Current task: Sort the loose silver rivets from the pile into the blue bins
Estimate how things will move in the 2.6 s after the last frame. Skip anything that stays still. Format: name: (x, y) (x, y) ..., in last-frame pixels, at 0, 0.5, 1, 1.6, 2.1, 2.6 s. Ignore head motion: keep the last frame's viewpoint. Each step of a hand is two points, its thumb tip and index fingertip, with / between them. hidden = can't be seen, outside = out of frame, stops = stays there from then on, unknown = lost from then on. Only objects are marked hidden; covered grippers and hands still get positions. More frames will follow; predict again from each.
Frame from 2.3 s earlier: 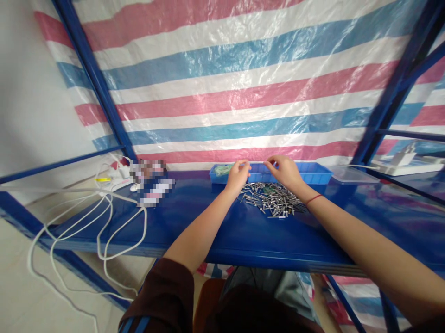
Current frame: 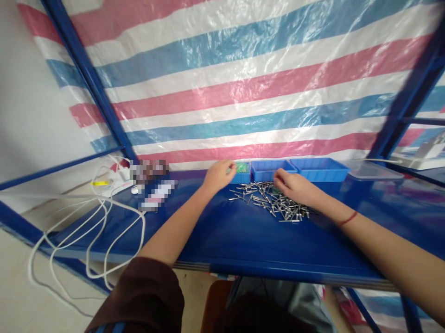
left hand: (229, 167)/(231, 167) (150, 169)/(138, 164) (152, 161)/(142, 162) (264, 174)/(263, 172) (264, 177)/(264, 177) (263, 178)/(268, 183)
right hand: (276, 179)/(275, 182) (275, 182)/(277, 186) (274, 185)/(274, 186) (262, 175)/(263, 181) (268, 172)/(269, 177) (269, 177)/(273, 183)

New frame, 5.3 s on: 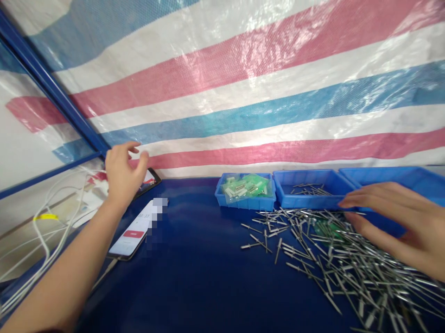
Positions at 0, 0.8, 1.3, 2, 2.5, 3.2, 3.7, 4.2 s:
silver rivet: hidden (312, 227) (327, 239) (323, 245) hidden hidden hidden hidden
left hand: (146, 155)/(139, 146) (305, 237)/(310, 234) (328, 247)/(320, 239) (310, 239)/(314, 237) (284, 228)/(289, 225) (324, 273)/(320, 267) (319, 270)/(316, 261) (317, 268)/(314, 254)
right hand: (345, 227)/(337, 218) (328, 243)/(328, 251) (331, 265)/(326, 249) (336, 276)/(338, 266) (324, 183)/(329, 178) (341, 267)/(325, 267) (343, 268)/(328, 267) (335, 256)/(324, 260)

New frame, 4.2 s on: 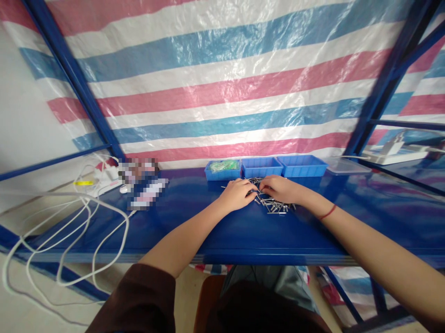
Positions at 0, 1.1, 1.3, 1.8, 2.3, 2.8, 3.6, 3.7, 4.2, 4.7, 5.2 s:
silver rivet: hidden hidden hidden hidden hidden hidden hidden hidden (257, 179) (257, 175) (264, 160)
left hand: (256, 194)/(257, 191) (256, 191)/(256, 188) (259, 188)/(255, 183) (254, 176)/(253, 176) (252, 178)/(254, 179) (254, 182)/(256, 181) (252, 187)/(257, 186) (252, 187)/(257, 187) (258, 183)/(256, 182) (254, 178)/(255, 177) (250, 179)/(252, 173)
right hand: (264, 188)/(261, 193) (261, 183)/(254, 184) (258, 177)/(255, 177) (256, 175)/(256, 180) (256, 178)/(254, 176) (267, 160)/(263, 157) (263, 195)/(256, 198) (263, 194)/(259, 199) (259, 183)/(257, 185) (259, 177)/(258, 175) (265, 162)/(262, 162)

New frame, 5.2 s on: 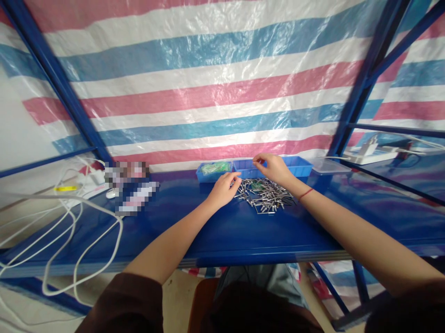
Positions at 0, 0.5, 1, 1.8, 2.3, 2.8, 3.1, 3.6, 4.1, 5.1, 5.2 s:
silver rivet: hidden hidden hidden hidden hidden hidden hidden (244, 184) (245, 177) (243, 171) (248, 164)
left hand: (240, 180)/(242, 175) (238, 189)/(243, 187) (234, 189)/(240, 188) (243, 194)/(246, 192) (243, 195)/(246, 191) (243, 194)/(246, 191) (243, 194)/(246, 191) (242, 194)/(244, 190) (245, 182)/(246, 177) (239, 175)/(241, 176) (239, 177)/(241, 174)
right hand: (255, 164)/(252, 164) (260, 181)/(254, 184) (244, 197)/(241, 199) (249, 192)/(251, 195) (253, 194)/(249, 196) (254, 194)/(250, 197) (252, 191)/(249, 195) (249, 186)/(247, 190) (247, 179)/(247, 177) (247, 172)/(246, 171) (250, 165)/(248, 165)

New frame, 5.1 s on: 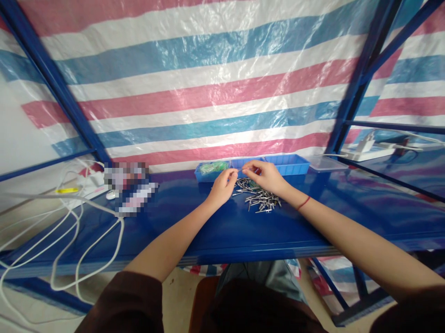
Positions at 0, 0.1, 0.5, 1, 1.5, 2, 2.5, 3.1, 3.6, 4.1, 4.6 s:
silver rivet: (241, 170) (246, 163) hidden hidden hidden hidden hidden hidden hidden hidden hidden
silver rivet: hidden hidden hidden hidden (245, 193) (245, 179) (245, 178) (244, 176) (252, 155) hidden hidden
left hand: (236, 174)/(238, 174) (236, 175)/(238, 172) (250, 200)/(250, 199) (246, 196)/(247, 196) (245, 195)/(244, 196) (246, 182)/(244, 181) (243, 177)/(243, 178) (243, 180)/(244, 181) (236, 176)/(234, 169) (238, 185)/(239, 181) (241, 189)/(244, 185)
right hand: (244, 170)/(243, 170) (247, 164)/(246, 164) (253, 173)/(249, 174) (258, 203)/(253, 205) (250, 197)/(250, 202) (245, 181)/(247, 183) (244, 177)/(246, 185) (246, 180)/(246, 178) (250, 158)/(252, 162) (256, 194)/(255, 197) (255, 196)/(250, 199)

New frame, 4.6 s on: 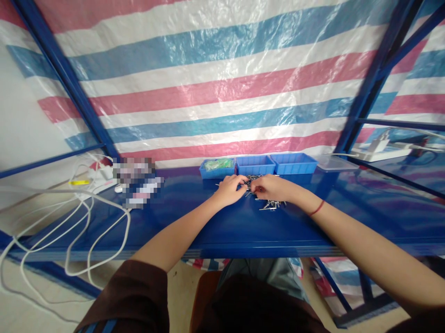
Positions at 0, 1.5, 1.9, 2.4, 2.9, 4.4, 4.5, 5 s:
silver rivet: hidden (257, 195) (253, 179) (251, 173) (254, 162) hidden hidden hidden
silver rivet: hidden hidden hidden hidden hidden (260, 189) (258, 186) (252, 177)
left hand: (246, 186)/(248, 182) (250, 191)/(251, 191) (253, 183)/(253, 182) (249, 176)/(249, 175) (247, 176)/(248, 171) (249, 186)/(254, 187) (250, 188)/(253, 186) (250, 178)/(250, 179)
right hand: (259, 194)/(255, 196) (263, 197)/(261, 199) (255, 182)/(255, 184) (252, 175)/(252, 175) (254, 161)/(255, 163) (265, 190)/(263, 194) (264, 188)/(261, 191) (254, 179)/(254, 181)

